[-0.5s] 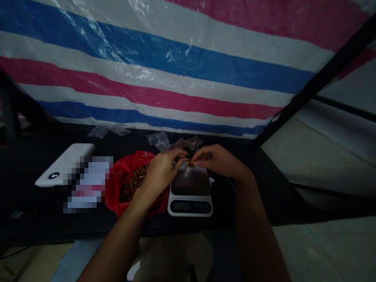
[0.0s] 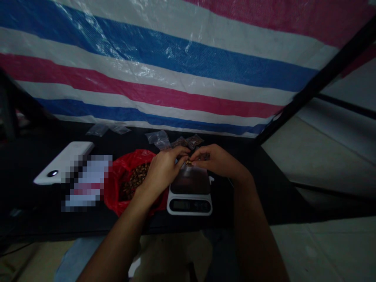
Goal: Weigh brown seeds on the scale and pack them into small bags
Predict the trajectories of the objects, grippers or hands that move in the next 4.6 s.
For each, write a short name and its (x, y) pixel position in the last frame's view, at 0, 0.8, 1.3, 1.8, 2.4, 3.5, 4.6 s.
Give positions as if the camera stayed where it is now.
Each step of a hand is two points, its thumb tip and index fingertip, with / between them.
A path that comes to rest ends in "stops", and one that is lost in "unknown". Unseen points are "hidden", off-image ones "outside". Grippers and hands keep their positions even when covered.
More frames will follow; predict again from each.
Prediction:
small clear plastic cup: (189, 165) (189, 165) (189, 165) (189, 165) (193, 161) (191, 156) (194, 157)
small clear zip bag: (162, 140) (162, 140) (163, 138) (158, 129) (178, 163) (178, 161) (168, 150)
left hand: (186, 157)/(190, 153) (181, 152)/(188, 147) (163, 137)/(168, 135) (167, 128)/(168, 123) (183, 172)/(184, 144) (188, 169)/(185, 139) (173, 151)/(172, 142)
right hand: (192, 164)/(189, 163) (195, 155)/(193, 156) (202, 153)/(199, 154) (204, 159)/(200, 157) (192, 171)/(189, 162) (193, 162)/(186, 150) (194, 164)/(189, 151)

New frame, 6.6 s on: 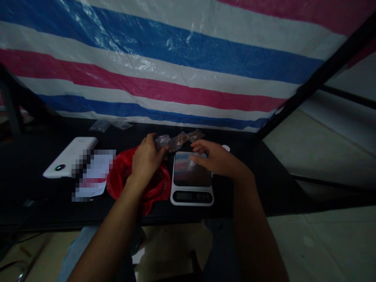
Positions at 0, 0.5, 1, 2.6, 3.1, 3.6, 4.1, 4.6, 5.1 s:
left hand: (167, 146)/(158, 135) (149, 148)/(147, 152) (136, 174)/(144, 171) unknown
right hand: (191, 157)/(189, 148) (186, 152)/(178, 152) (147, 181)/(142, 177) (144, 178)/(141, 176) (149, 172)/(146, 176) (153, 166)/(147, 168) (194, 151)/(188, 151) (197, 157)/(190, 160) (193, 157)/(189, 156)

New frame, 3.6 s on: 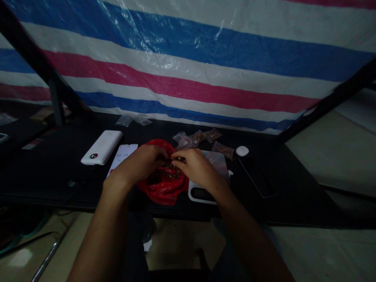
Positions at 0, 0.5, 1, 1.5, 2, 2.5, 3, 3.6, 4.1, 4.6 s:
left hand: (162, 161)/(171, 162) (166, 163)/(173, 163) (166, 163)/(172, 163) (166, 163)/(172, 163) (164, 161)/(169, 162) (165, 160)/(171, 160) (161, 158)/(167, 158) (164, 160)/(169, 161) (168, 159)/(174, 161) (206, 151)/(210, 157)
right hand: (174, 162)/(168, 163) (215, 149)/(209, 149) (217, 156)/(210, 158) (212, 156)/(208, 155) (214, 156)/(207, 151) (218, 146)/(206, 148) (172, 164)/(166, 166) (177, 160)/(172, 165) (211, 154)/(206, 154) (222, 148)/(215, 146)

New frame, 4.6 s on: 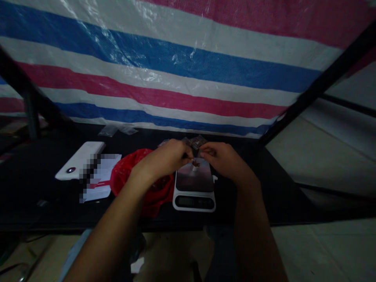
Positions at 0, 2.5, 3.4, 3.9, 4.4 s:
right hand: (203, 155)/(197, 153) (195, 162)/(192, 165) (152, 178)/(149, 178) (157, 176)/(153, 179) (157, 176)/(153, 180)

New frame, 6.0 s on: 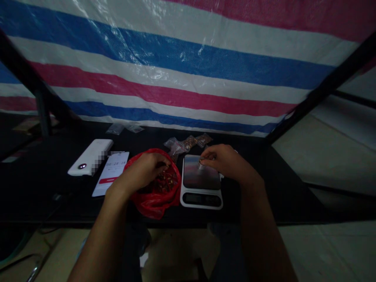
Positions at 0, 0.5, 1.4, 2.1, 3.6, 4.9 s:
left hand: (165, 167)/(171, 168) (166, 166)/(171, 168) (170, 168)/(175, 172) (184, 161)/(187, 159) (205, 162)/(213, 160) (200, 157)/(208, 152)
right hand: (203, 162)/(200, 162) (201, 160)/(197, 156) (209, 155)/(200, 154) (215, 169)/(213, 172) (211, 162)/(207, 161) (221, 163)/(220, 167)

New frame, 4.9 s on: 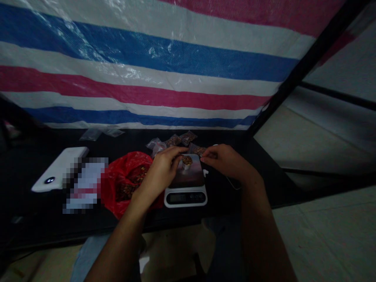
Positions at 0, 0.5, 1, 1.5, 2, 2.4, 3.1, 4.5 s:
small clear plastic cup: (187, 162) (186, 165) (188, 162) (188, 162) (188, 162) (188, 162) (187, 163) (182, 152)
small clear zip bag: (153, 144) (153, 144) (153, 144) (153, 144) (153, 144) (153, 144) (158, 147) (170, 156)
left hand: (181, 156)/(188, 150) (179, 169)/(183, 150) (181, 157)/(181, 141) (179, 154)/(183, 145) (179, 157)/(183, 151) (187, 158)/(193, 147) (168, 153)/(165, 144) (176, 161)/(176, 139)
right hand: (202, 159)/(201, 164) (188, 162)/(187, 162) (193, 152)/(191, 155) (193, 152)/(191, 154) (194, 151)/(192, 154) (195, 152)/(193, 155) (193, 172)/(190, 159) (183, 156)/(175, 149)

